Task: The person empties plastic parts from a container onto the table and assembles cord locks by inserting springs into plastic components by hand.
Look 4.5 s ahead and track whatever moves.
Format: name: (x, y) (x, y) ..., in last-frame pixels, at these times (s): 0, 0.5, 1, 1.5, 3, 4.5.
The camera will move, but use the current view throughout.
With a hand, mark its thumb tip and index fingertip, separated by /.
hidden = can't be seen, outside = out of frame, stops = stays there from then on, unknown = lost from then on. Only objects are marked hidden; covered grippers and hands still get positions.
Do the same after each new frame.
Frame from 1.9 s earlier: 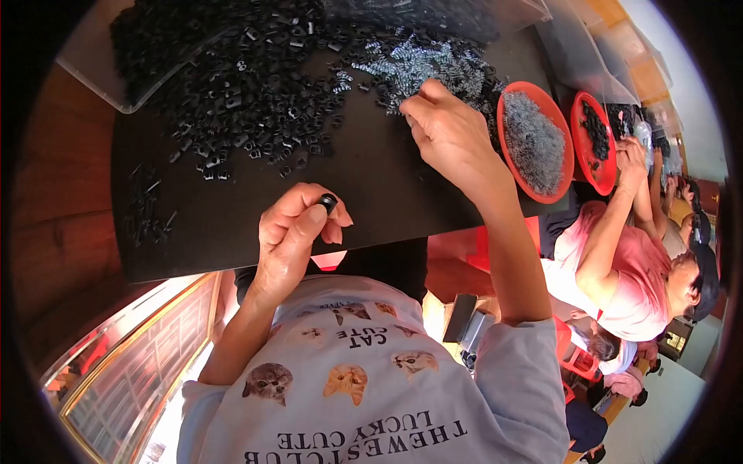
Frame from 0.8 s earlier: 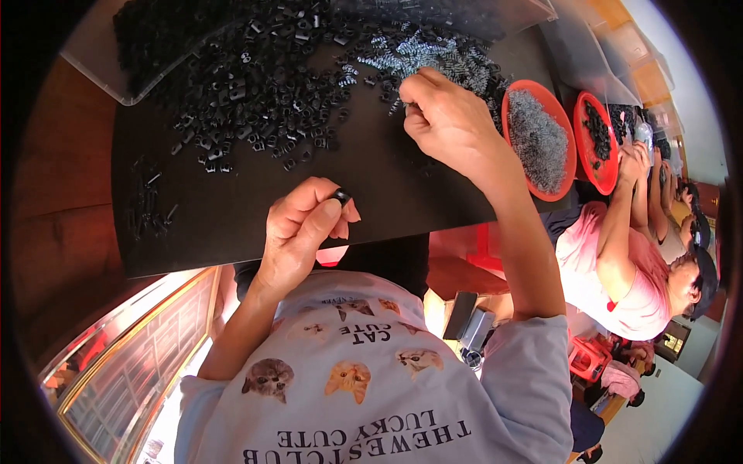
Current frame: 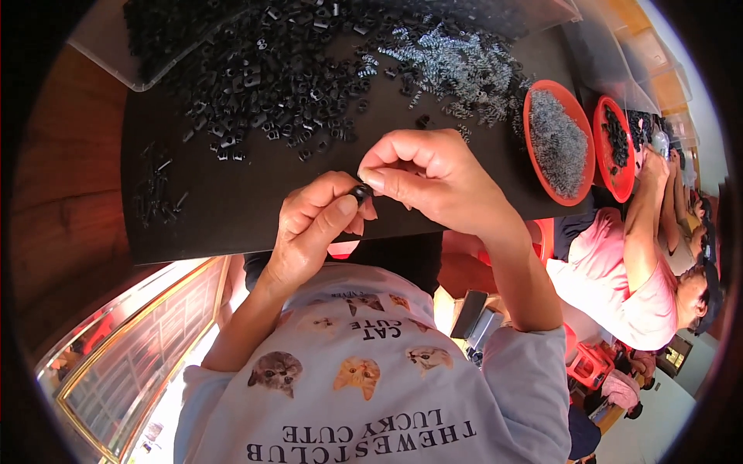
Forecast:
small metal spring: hidden hidden (417, 99) (419, 98) (368, 177) hidden
right hand: (369, 179)/(370, 180) (380, 220)/(358, 177) (446, 131)/(439, 114) (432, 130)/(433, 121) (380, 182)/(378, 187) (353, 206)/(373, 177)

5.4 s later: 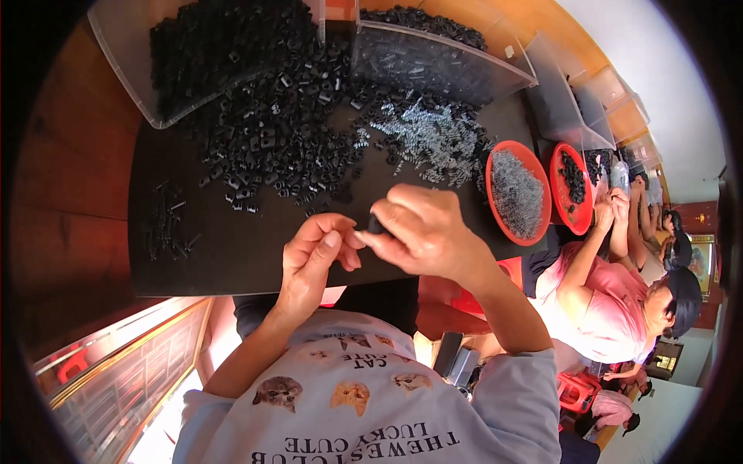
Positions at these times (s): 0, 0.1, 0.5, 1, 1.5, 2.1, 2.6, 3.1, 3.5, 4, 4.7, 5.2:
black plastic cord lock: (375, 224) (362, 238) hidden hidden hidden hidden hidden hidden hidden hidden hidden hidden
clear plastic bin of black parts: (209, 44) (209, 44) (209, 44) (209, 44) (209, 44) (209, 44) (209, 44) (209, 44) (209, 44) (213, 43) (217, 59) (210, 72)
left hand: (331, 232)/(351, 225) (332, 233)/(351, 226) (340, 237)/(356, 234) (345, 244)/(358, 238) (358, 248)/(368, 245) (361, 249)/(370, 250) (362, 250)/(370, 250) (364, 250)/(372, 250) (365, 254)/(371, 253) (374, 261)/(376, 255) (375, 253)/(380, 249) (373, 252)/(379, 248)
right hand: (367, 234)/(382, 213) (361, 248)/(371, 224) (476, 38)/(520, 2) (379, 121)/(383, 108) (351, 182)/(353, 146) (382, 141)/(386, 128) (382, 112)/(378, 105) (356, 96)/(332, 76) (327, 79)/(317, 59) (290, 3)/outside (292, 43)/(343, 31) (320, 111)/(314, 99)

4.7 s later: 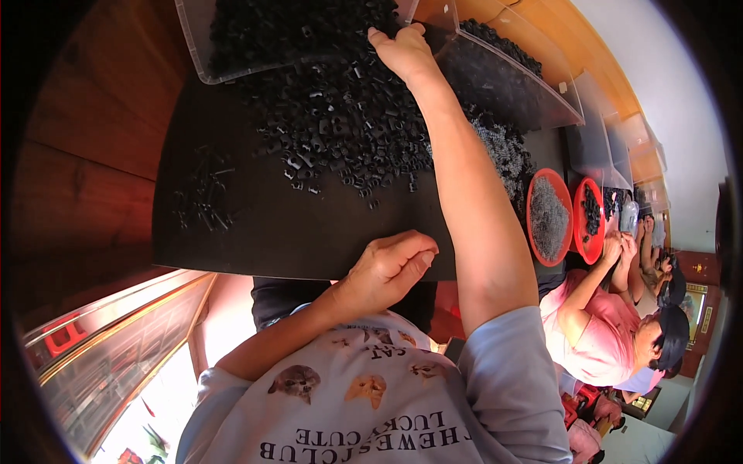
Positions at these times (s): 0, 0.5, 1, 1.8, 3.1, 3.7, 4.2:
clear plastic bin of black parts: (290, 26) (293, 36) (293, 36) (293, 36) (293, 36) outside outside
left hand: (431, 256)/(434, 252) (428, 254)/(432, 251) (429, 250)/(429, 250) (425, 254)/(428, 253) (183, 37)/(165, 29) (184, 24)/(185, 18) (178, 33)/(178, 25)
right hand: (369, 29)/(417, 30) (393, 105)/(386, 91) (442, 123)/(427, 103) (407, 128)/(380, 110) (432, 119)/(429, 101) (404, 65)/(400, 39) (377, 8)/outside

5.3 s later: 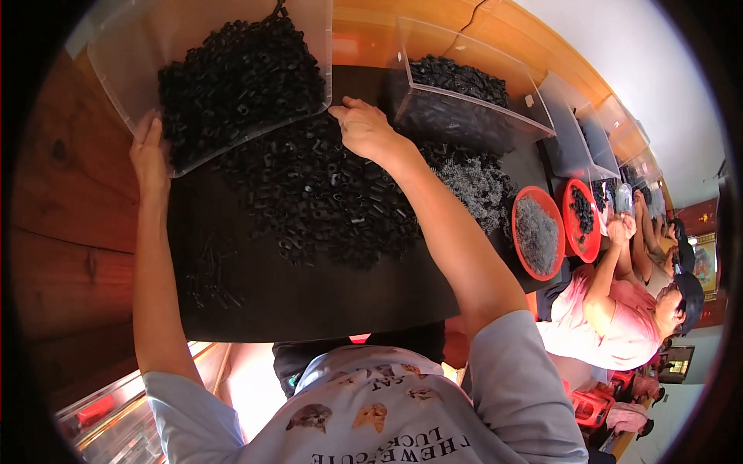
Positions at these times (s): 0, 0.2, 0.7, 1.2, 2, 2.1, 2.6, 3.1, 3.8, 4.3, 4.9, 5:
clear plastic bin of black parts: (221, 75) (221, 74) (239, 75) (263, 78) (270, 106) (276, 133) stops
black plastic cord lock: hidden hidden hidden hidden hidden hidden hidden hidden (390, 206) (413, 286) stops
left hand: (156, 115)/(157, 109) (158, 114)/(158, 107) (174, 104)/(168, 94) (194, 102)/(186, 88) (172, 123)/(164, 117) (165, 136)/(158, 123) (360, 305)/(362, 283) (380, 308)/(381, 287) (403, 305)/(400, 288) (411, 285)/(408, 298) (411, 285)/(415, 288) (410, 288)/(414, 290)
right hand: (350, 126)/(331, 110) (350, 140)/(329, 123) (356, 144)/(342, 127) (359, 158)/(351, 140) (425, 226)/(429, 205) (426, 243)/(437, 218) (396, 258)/(413, 237) (410, 228)/(418, 220) (395, 211)/(397, 205) (420, 290)/(418, 275) (472, 255)/(472, 242) (477, 237)/(481, 231)

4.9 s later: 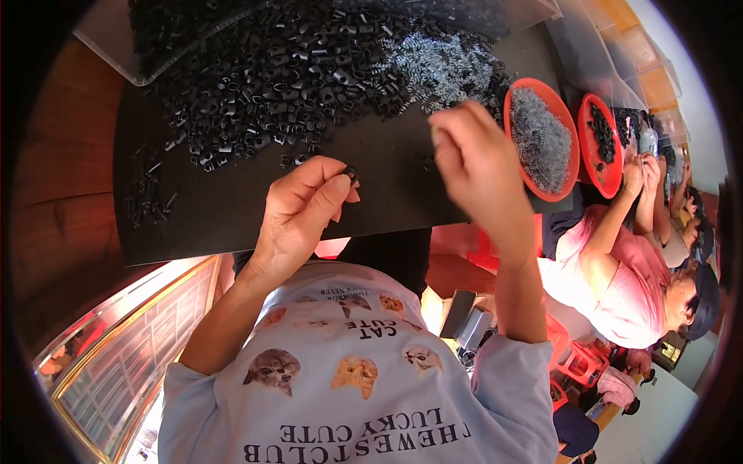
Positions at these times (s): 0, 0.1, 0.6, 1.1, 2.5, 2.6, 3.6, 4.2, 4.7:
black plastic cord lock: (349, 174) (350, 179) (352, 187) (353, 189) (351, 186) (352, 185) hidden hidden hidden
tangled metal springs: hidden hidden hidden (423, 115) (428, 116) (429, 116) (439, 115) (442, 98) (441, 101)
left hand: (343, 179)/(354, 184) (344, 182)/(353, 187) (345, 187)/(347, 194) (350, 191)/(347, 196) (347, 189)/(347, 194) (348, 188)/(348, 192) (416, 120)/(403, 121) (439, 88)/(438, 108) (436, 107)/(438, 114)
right hand: (439, 144)/(436, 124) (452, 124)/(457, 117) (438, 124)/(435, 102) (436, 122)/(435, 113) (441, 123)/(437, 115) (444, 122)/(439, 113) (450, 124)/(450, 114) (452, 98)/(443, 111) (448, 90)/(441, 118)

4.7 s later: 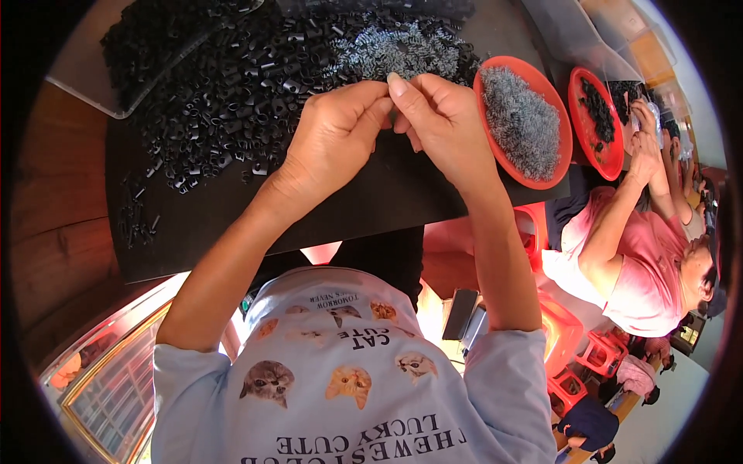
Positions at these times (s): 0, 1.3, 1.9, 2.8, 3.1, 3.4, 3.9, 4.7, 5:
tangled metal springs: (391, 93) (390, 86) (392, 86) (414, 116) (408, 119) (406, 111) hidden hidden hidden
left hand: (387, 100)/(392, 107) (379, 87)/(380, 98) (379, 82)/(378, 89) (374, 96)/(374, 87) (390, 107)/(386, 102) (394, 108)/(384, 117) (377, 115)/(374, 102) (321, 153)/(321, 149) (330, 189)/(331, 182)
right hand: (394, 79)/(396, 110) (403, 83)/(397, 92) (402, 83)/(399, 95) (420, 125)/(431, 123) (417, 128)/(429, 123) (417, 119)/(423, 110) (424, 94)/(424, 84) (418, 86)/(426, 85) (415, 83)/(432, 86)

